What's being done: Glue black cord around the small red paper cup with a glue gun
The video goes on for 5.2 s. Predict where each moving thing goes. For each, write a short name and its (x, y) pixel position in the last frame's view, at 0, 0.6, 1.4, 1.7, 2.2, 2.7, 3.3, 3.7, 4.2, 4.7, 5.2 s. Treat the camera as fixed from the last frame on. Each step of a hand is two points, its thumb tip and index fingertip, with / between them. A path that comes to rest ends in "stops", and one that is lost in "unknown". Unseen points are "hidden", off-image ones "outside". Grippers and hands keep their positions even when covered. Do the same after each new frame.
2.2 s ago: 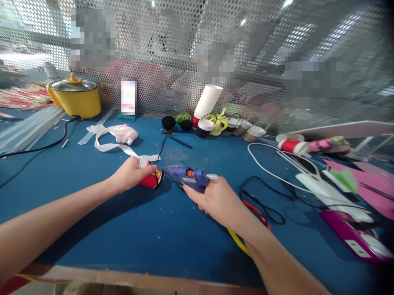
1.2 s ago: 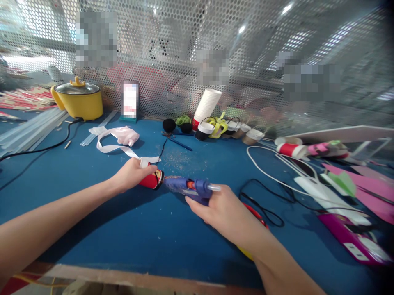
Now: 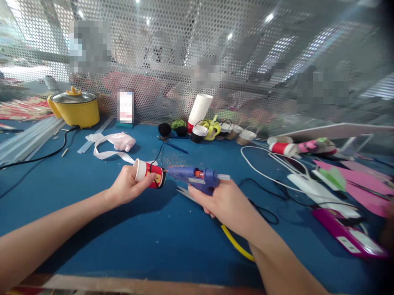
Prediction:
small red paper cup: (150, 174) (149, 173) (148, 173) (148, 173) (150, 174) (150, 174) (147, 171) (145, 170) (144, 167) (149, 171) (151, 176)
blue hot glue gun: (197, 176) (197, 176) (196, 174) (195, 174) (196, 175) (196, 176) (195, 177) (191, 180) (195, 151) (197, 161) (197, 161)
black cord: (158, 155) (157, 155) (158, 155) (158, 155) (159, 156) (159, 156) (158, 153) (158, 152) (155, 151) (158, 155) (162, 166)
left hand: (154, 175)/(139, 186) (153, 177)/(143, 190) (154, 177)/(142, 191) (154, 179)/(144, 191) (154, 178)/(143, 192) (154, 178)/(142, 191) (151, 171)/(136, 185) (152, 166)/(137, 179) (149, 166)/(134, 178) (155, 176)/(144, 189) (159, 172)/(149, 181)
right hand: (190, 186)/(198, 196) (189, 185)/(195, 195) (188, 185)/(197, 199) (188, 184)/(197, 199) (188, 184)/(195, 196) (189, 184)/(192, 193) (188, 187)/(197, 199) (185, 191)/(191, 199) (190, 154)/(194, 161) (165, 145)/(158, 163) (159, 155)/(159, 157)

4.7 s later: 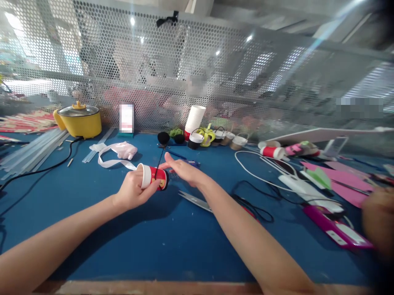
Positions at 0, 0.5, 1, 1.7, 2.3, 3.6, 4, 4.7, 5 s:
small red paper cup: (153, 177) (156, 182) (158, 185) (158, 183) (157, 181) (154, 175) (152, 183) (160, 188) (157, 197)
black cord: (159, 162) (165, 173) (172, 171) (170, 170) (169, 173) (167, 173) (166, 178) (169, 172) (158, 171)
left hand: (159, 181)/(149, 194) (162, 178)/(153, 187) (165, 180)/(160, 185) (163, 184)/(158, 193) (161, 182)/(157, 192) (161, 176)/(163, 177) (156, 163)/(160, 174) (167, 186)/(160, 195) (167, 189)/(153, 198)
right hand: (166, 153)/(160, 170) (163, 162)/(162, 164) (170, 155)/(171, 159) (165, 160)/(169, 164) (161, 164)/(165, 168) (167, 172)/(170, 177) (167, 185)/(171, 189) (176, 168)/(161, 177) (162, 187)/(149, 187)

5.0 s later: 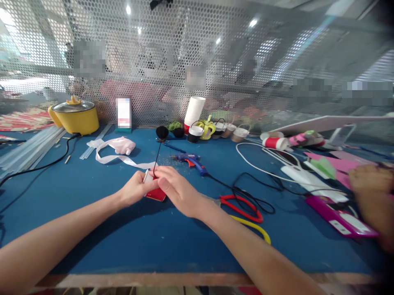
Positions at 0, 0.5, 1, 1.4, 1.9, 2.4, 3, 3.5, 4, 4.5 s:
small red paper cup: (155, 190) (154, 181) (152, 176) (152, 179) stops
blue hot glue gun: (190, 161) (189, 158) (196, 143) (189, 157) (190, 167) (186, 175) (185, 180) (186, 178) (185, 179) (186, 175)
black cord: (155, 164) (155, 159) (151, 154) (153, 153) (153, 155) stops
left hand: (165, 183)/(152, 192) (162, 172)/(158, 181) (158, 168)/(153, 177) (159, 170)/(153, 179) (154, 168)/(149, 178) (153, 169)/(146, 181) (152, 169)/(149, 180) (153, 169)/(148, 181) (153, 169)/(145, 182) (154, 169)/(144, 182)
right hand: (158, 180)/(146, 180) (191, 161)/(194, 160) (194, 156)/(194, 153) (183, 169)/(181, 171) (184, 176)/(189, 187) (183, 183)/(182, 190) (185, 188)/(184, 194) (184, 185)/(182, 192) (185, 186)/(183, 194) (185, 183)/(183, 189)

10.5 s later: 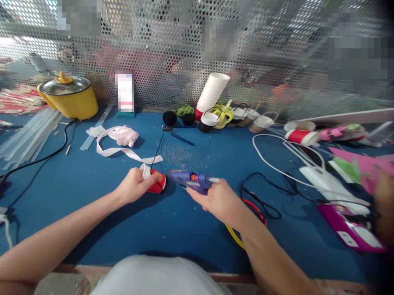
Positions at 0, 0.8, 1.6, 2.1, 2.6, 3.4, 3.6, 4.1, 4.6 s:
small red paper cup: (155, 181) (155, 181) (153, 174) (156, 162) (162, 162) (156, 159) (156, 159) (159, 162) (159, 161)
blue hot glue gun: (193, 179) (192, 180) (212, 163) (198, 146) (209, 148) stops
black cord: (156, 156) (156, 155) (154, 151) (158, 142) (165, 142) (179, 146) (179, 146) (178, 148) (176, 150)
left hand: (160, 174)/(147, 188) (161, 175)/(147, 187) (158, 167)/(145, 180) (161, 159)/(145, 170) (167, 161)/(151, 171) (162, 150)/(157, 157) (163, 151)/(156, 158) (166, 159)/(153, 171) (164, 161)/(146, 174)
right hand: (188, 187)/(194, 196) (188, 188)/(192, 196) (201, 173)/(203, 177) (195, 149)/(200, 157) (160, 143)/(165, 162) (185, 122)/(186, 131) (185, 121)/(187, 131) (179, 127)/(183, 135) (174, 131)/(177, 140)

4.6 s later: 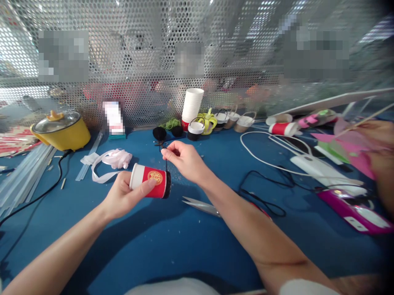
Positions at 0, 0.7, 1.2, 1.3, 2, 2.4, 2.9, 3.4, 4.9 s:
small red paper cup: (151, 181) (148, 180) (145, 178) (141, 175) (146, 185) (153, 193) (148, 189) (143, 180) (136, 175)
blue hot glue gun: (192, 162) (192, 162) (192, 162) (192, 162) (192, 162) (192, 162) (188, 160) (192, 152) (182, 188)
black cord: (167, 166) (165, 173) (163, 171) (157, 168) (159, 181) (150, 169) (148, 169) (144, 162) (139, 158)
left hand: (155, 181)/(140, 197) (152, 183)/(137, 201) (148, 183)/(136, 197) (145, 180)/(135, 194) (151, 177)/(150, 183) (160, 189)/(154, 197) (156, 182)/(151, 194) (149, 176)/(141, 189) (141, 168)/(131, 183)
right hand: (161, 150)/(166, 156) (154, 160)/(161, 165) (158, 155)/(162, 165) (163, 153)/(166, 165) (160, 176)/(165, 183) (160, 181)/(147, 184) (192, 165)/(191, 166) (188, 163)/(189, 161) (179, 194)/(182, 197)

